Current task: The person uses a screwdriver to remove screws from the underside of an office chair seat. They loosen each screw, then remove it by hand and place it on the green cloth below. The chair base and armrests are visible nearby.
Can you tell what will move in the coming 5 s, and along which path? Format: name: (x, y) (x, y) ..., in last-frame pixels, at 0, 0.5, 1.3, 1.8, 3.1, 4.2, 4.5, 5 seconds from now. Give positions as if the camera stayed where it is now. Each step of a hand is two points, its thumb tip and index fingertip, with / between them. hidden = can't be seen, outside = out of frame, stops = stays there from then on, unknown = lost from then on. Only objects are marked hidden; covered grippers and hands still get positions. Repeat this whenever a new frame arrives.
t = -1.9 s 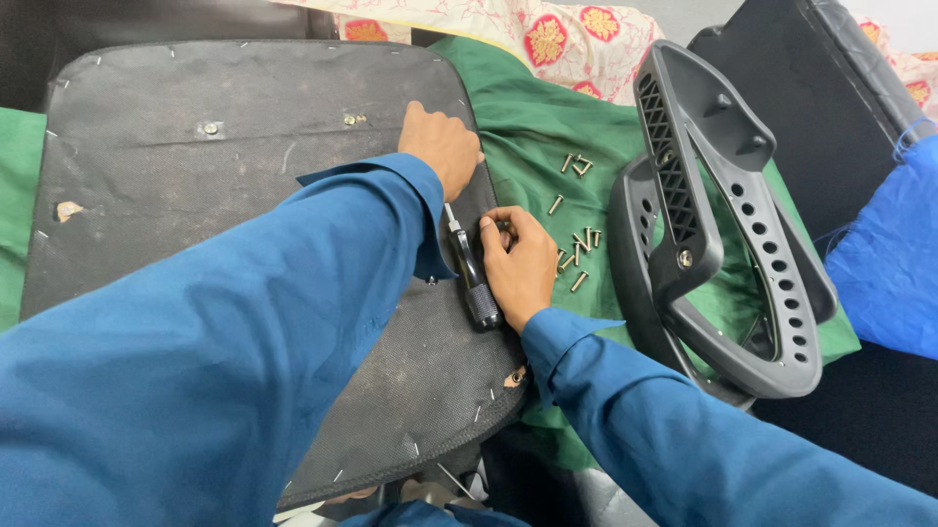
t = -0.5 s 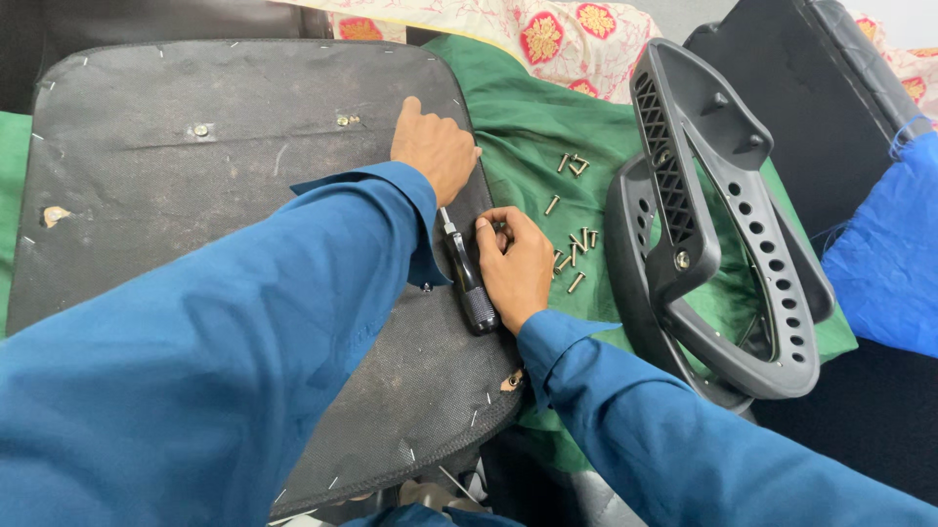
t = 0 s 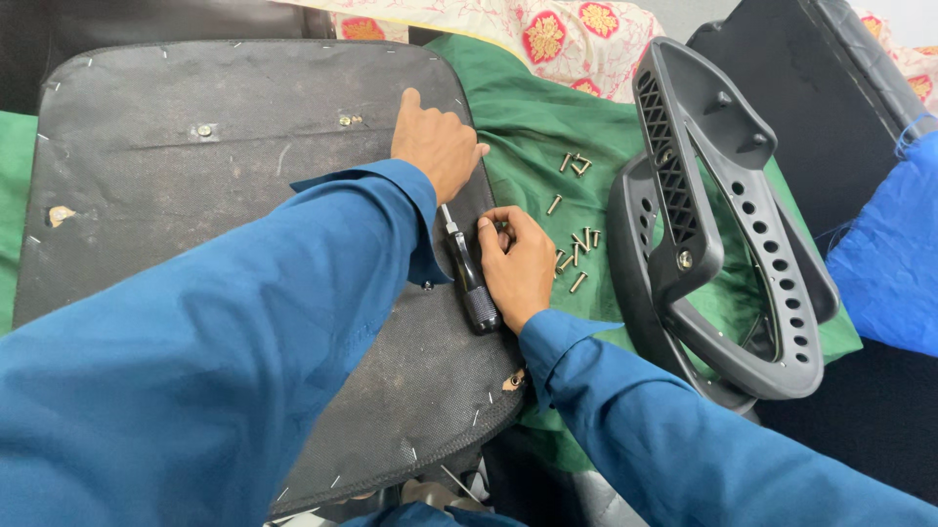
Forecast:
black-handled screwdriver: (467, 275) (467, 275) (467, 275) (467, 275) (467, 275) (455, 261) (450, 228) (403, 171)
left hand: (481, 147)/(452, 153) (474, 153)/(447, 160) (460, 157)/(451, 162) (459, 155)/(452, 164) (472, 207)/(458, 196) (337, 280)/(306, 219) (329, 286)/(305, 227) (290, 267)/(249, 204)
right hand: (484, 222)/(489, 223) (485, 222)/(490, 223) (485, 221)/(489, 222) (485, 222)/(488, 223) (487, 229)/(491, 224) (426, 314)/(452, 268) (452, 247)/(474, 205) (375, 157)/(411, 75)

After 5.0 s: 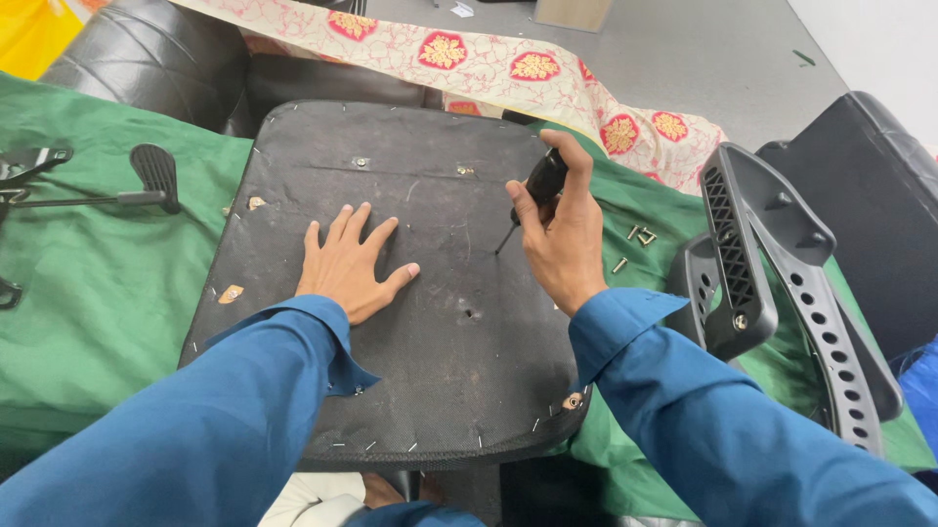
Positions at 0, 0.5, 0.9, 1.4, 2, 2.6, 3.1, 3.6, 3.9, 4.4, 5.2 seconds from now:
black-handled screwdriver: (532, 198) (511, 135) (498, 122) (491, 119) (487, 114) (500, 119) stops
right hand: (512, 186)/(553, 132) (515, 113)/(546, 79) (499, 100)/(526, 69) (488, 99)/(513, 65) (495, 75)/(501, 47) (519, 76)/(535, 48) (514, 88)/(523, 59) (507, 79)/(517, 58) (523, 85)/(526, 56) (531, 90)/(537, 68) (529, 90)/(531, 59)

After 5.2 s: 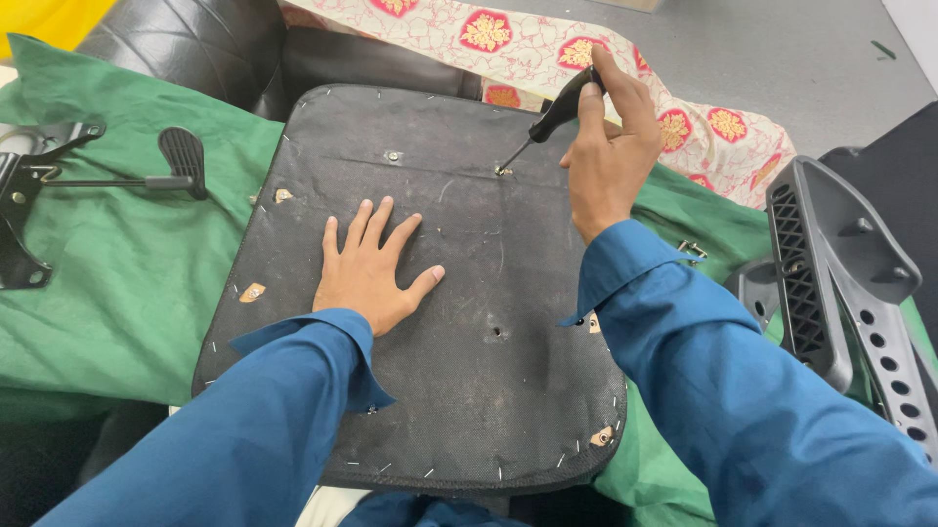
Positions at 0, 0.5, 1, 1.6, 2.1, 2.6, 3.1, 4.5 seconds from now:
right hand: (588, 93)/(595, 56) (569, 92)/(576, 72) (568, 92)/(581, 65) (572, 67)/(584, 40) (585, 66)/(593, 46) (578, 93)/(583, 62) (598, 95)/(615, 52) (595, 96)/(612, 56)

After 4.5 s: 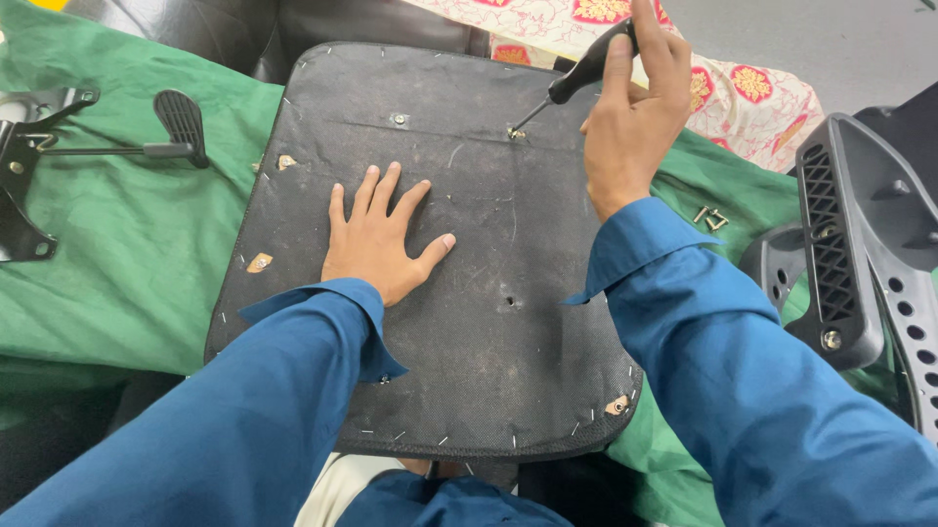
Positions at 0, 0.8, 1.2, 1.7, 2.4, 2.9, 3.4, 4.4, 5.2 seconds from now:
black-handled screwdriver: (570, 82) (568, 79) (555, 71) stops
right hand: (618, 46)/outside (599, 14)/outside (566, 7)/outside (574, 6)/outside (609, 27)/outside (601, 26)/outside (594, 35)/outside (584, 22)/outside (577, 5)/outside

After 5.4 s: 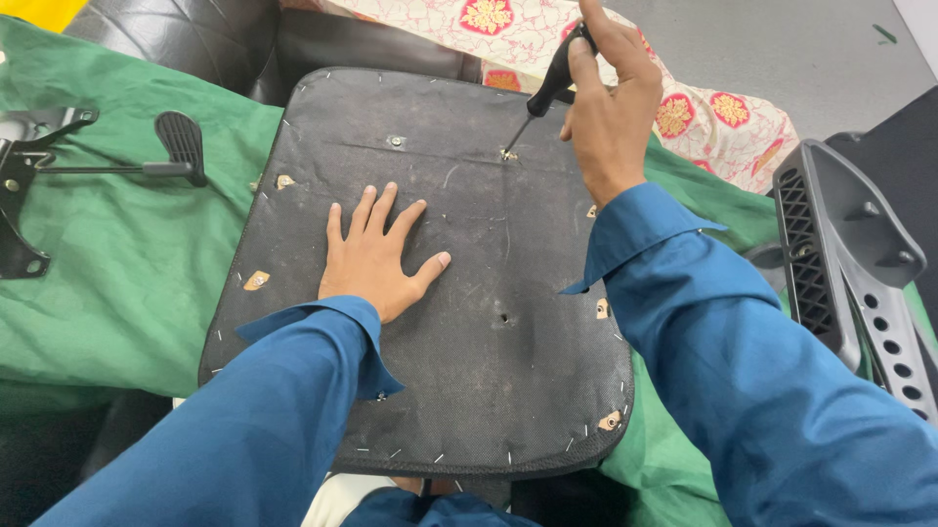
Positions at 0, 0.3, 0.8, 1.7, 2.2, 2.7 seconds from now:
right hand: (577, 53)/(582, 8) (564, 25)/(571, 8) (561, 34)/(569, 8) (567, 30)/(573, 7) (563, 30)/(573, 10) (570, 47)/(580, 19)

